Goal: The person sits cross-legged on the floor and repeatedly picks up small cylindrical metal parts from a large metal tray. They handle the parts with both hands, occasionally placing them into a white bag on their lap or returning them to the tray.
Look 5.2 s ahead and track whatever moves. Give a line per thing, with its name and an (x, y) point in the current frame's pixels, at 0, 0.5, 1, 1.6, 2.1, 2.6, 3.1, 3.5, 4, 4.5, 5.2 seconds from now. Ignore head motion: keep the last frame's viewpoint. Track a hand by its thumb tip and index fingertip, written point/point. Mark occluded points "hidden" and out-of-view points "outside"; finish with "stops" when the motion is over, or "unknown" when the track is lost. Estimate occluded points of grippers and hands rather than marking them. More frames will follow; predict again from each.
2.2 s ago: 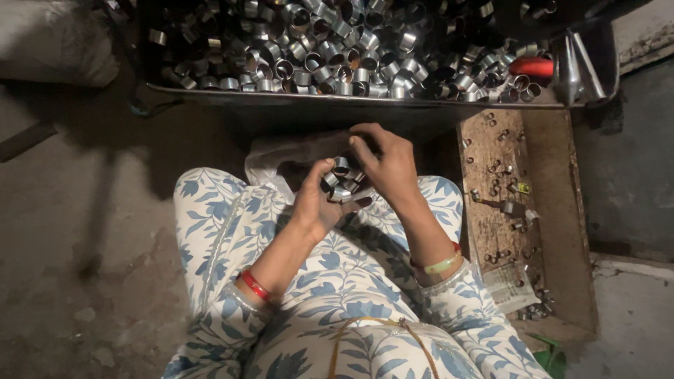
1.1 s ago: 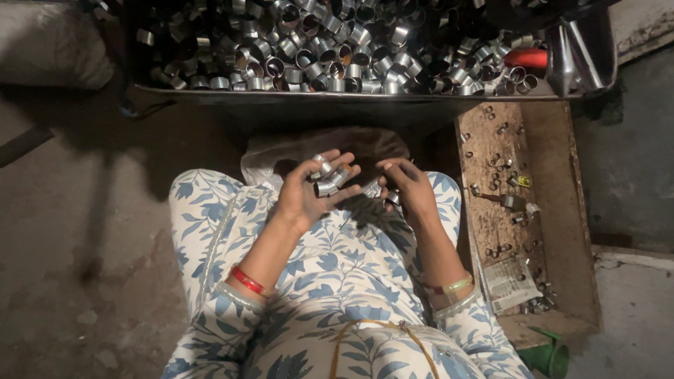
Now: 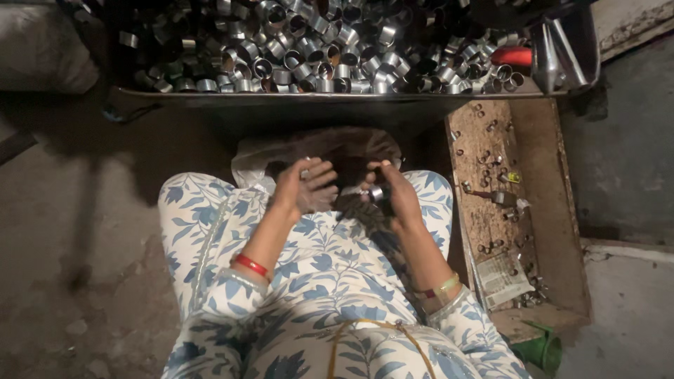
handful of metal rings: (377, 193) (393, 81) hidden hidden hidden hidden hidden hidden hidden hidden hidden
handful of metal rings: hidden hidden hidden (343, 162) (360, 171) (394, 164) hidden hidden hidden hidden hidden
handful of metal rings: hidden hidden hidden hidden hidden hidden hidden hidden hidden (259, 40) (321, 160)
handful of metal rings: hidden hidden hidden hidden hidden hidden hidden hidden hidden (455, 62) (359, 127)
left hand: (308, 163)/(320, 163) (306, 168)/(315, 159) (291, 155)/(309, 150) (343, 179)/(325, 164) (333, 179)/(322, 168) (317, 86)/(306, 63) (351, 61)/(313, 11) (360, 57)/(312, 1) (342, 56)/(320, 21) outside/(258, 5) (307, 127)/(327, 132)
right hand: (386, 162)/(371, 166) (397, 90)/(404, 76) (435, 56)/(440, 36) (354, 154)/(342, 147) (370, 161)/(358, 160) (399, 138)/(391, 134) (375, 50)/(419, 1) (375, 63)/(413, 15) (405, 23)/(418, 12) (492, 22)/(472, 29) (374, 84)/(357, 76)

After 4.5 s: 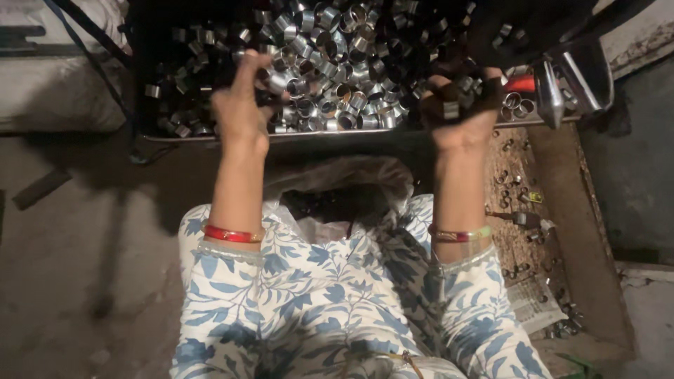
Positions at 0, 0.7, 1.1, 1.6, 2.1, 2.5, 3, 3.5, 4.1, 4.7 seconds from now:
handful of metal rings: (270, 93) (329, 202) (347, 217) (348, 236) (327, 217) hidden hidden hidden hidden hidden
handful of metal rings: (459, 97) (365, 167) (366, 173) (352, 193) (396, 190) (453, 155) hidden hidden hidden hidden
handful of metal rings: hidden hidden hidden hidden hidden hidden (291, 97) (330, 187) (334, 213) (341, 214)
handful of metal rings: hidden hidden hidden hidden hidden hidden hidden (367, 161) (351, 191) hidden
left hand: (252, 54)/(268, 62) (315, 171)/(335, 174) (342, 205)/(344, 200) (347, 217)/(358, 210) (343, 215)/(322, 191) (325, 121)/(295, 93) (305, 99)/(297, 81) (311, 164)/(336, 161) (316, 194)/(335, 187) (299, 187)/(321, 183)
right hand: (494, 58)/(473, 66) (377, 128)/(362, 119) (366, 174)/(363, 151) (359, 192)/(346, 174) (409, 176)/(394, 170) (435, 155)/(446, 148) (403, 113)/(415, 93) (363, 160)/(366, 144) (362, 185)/(346, 172) (382, 178)/(362, 161)

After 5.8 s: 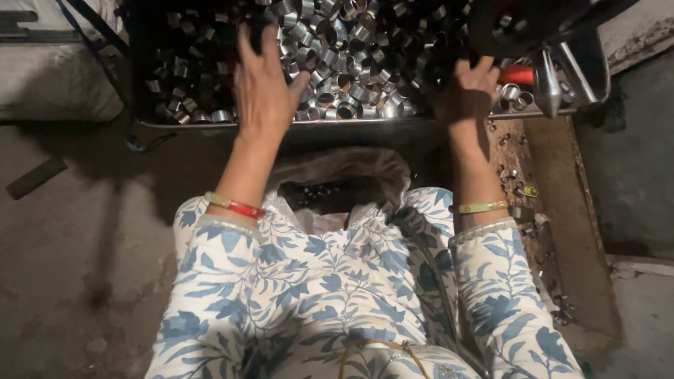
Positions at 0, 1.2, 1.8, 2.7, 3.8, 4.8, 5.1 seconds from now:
handful of metal rings: hidden (291, 127) (339, 195) hidden hidden hidden hidden
handful of metal rings: hidden (468, 100) (358, 167) (384, 184) (371, 178) (435, 205) (431, 202)
left hand: (305, 80)/(267, 26) (275, 126)/(293, 112) (323, 183)/(338, 175) (327, 203)/(316, 207) (318, 196)/(341, 194) (271, 63)/(246, 34) (274, 65)/outside
right hand: (427, 82)/(458, 69) (525, 67)/(489, 54) (351, 172)/(347, 160) (403, 163)/(380, 159) (378, 184)/(360, 173) (439, 182)/(425, 177) (431, 182)/(416, 180)

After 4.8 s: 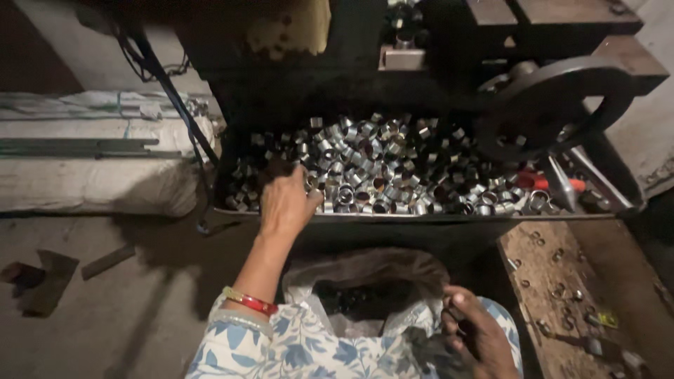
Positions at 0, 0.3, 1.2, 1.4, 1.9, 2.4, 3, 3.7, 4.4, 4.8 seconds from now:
handful of metal rings: (459, 321) (455, 318) (443, 308) (435, 306) (405, 300) (417, 323) (432, 320) (434, 319) (435, 309) (423, 297)
handful of metal rings: hidden hidden (315, 218) (336, 262) (363, 320) (355, 310) hidden hidden hidden hidden
handful of metal rings: hidden hidden hidden hidden hidden hidden hidden hidden (281, 199) (337, 250)
left hand: (318, 193)/(303, 174) (321, 195)/(307, 151) (291, 206)/(314, 196) (318, 247)/(342, 233) (345, 295)/(374, 289) (351, 283)/(352, 270) (299, 210)/(268, 171) (280, 191)/(268, 168) (263, 192)/(271, 193) (320, 229)/(348, 220)
right hand: (460, 297)/(447, 292) (455, 298)/(441, 296) (443, 311)/(433, 288) (433, 311)/(424, 285) (394, 301)/(391, 294) (419, 302)/(404, 309) (437, 302)/(420, 309) (431, 299)/(419, 299) (431, 293)/(421, 280) (421, 274)/(410, 260)

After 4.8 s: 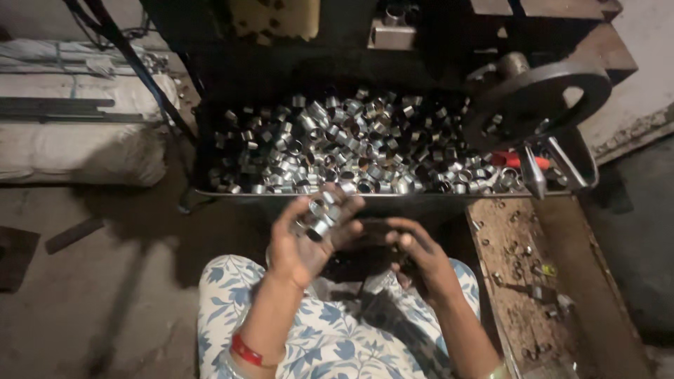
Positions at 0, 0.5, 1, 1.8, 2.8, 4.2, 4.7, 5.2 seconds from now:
handful of metal rings: (405, 258) (410, 239) (443, 259) (430, 267) hidden hidden hidden hidden
handful of metal rings: (321, 216) (353, 267) (350, 269) hidden hidden hidden hidden hidden
left hand: (303, 195)/(331, 185) (343, 249)/(369, 237) (336, 268)/(369, 241) (341, 258)/(347, 251) (339, 259)/(352, 254) (250, 154)/(243, 143) (270, 167)/(259, 147) (222, 135)/(234, 120)
right hand: (405, 237)/(393, 223) (420, 228)/(402, 225) (453, 241)/(432, 242) (440, 247)/(420, 248) (401, 262)/(388, 238) (452, 186)/(456, 156) (438, 184)/(457, 160) (490, 147)/(481, 144)

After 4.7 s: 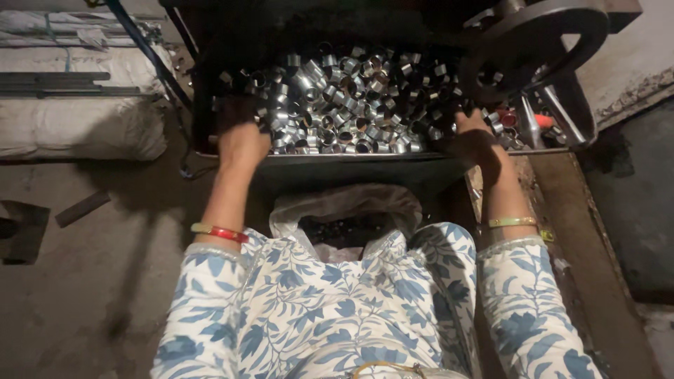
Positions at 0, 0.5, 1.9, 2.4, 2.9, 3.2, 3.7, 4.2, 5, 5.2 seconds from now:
handful of metal rings: hidden (468, 122) (396, 212) (362, 235) (352, 243) (354, 248) hidden hidden hidden hidden
handful of metal rings: hidden hidden hidden hidden hidden hidden hidden hidden (229, 112) (268, 121)
handful of metal rings: hidden hidden hidden hidden hidden hidden hidden hidden (467, 125) (496, 123)
left hand: (264, 130)/(252, 108) (211, 94)/(223, 78) (353, 224)/(348, 223) (340, 212)/(364, 217) (340, 226)/(350, 222) (354, 237)/(356, 232) (326, 203)/(323, 199) (289, 134)/(259, 139) (220, 101)/(220, 92) (254, 114)/(274, 101)
right hand: (438, 144)/(458, 119) (493, 104)/(483, 100) (432, 200)/(412, 196) (384, 213)/(361, 215) (353, 230)/(346, 218) (356, 230)/(358, 213) (431, 153)/(448, 143) (422, 132)/(449, 112) (469, 99)/(469, 95) (512, 97)/(503, 100)

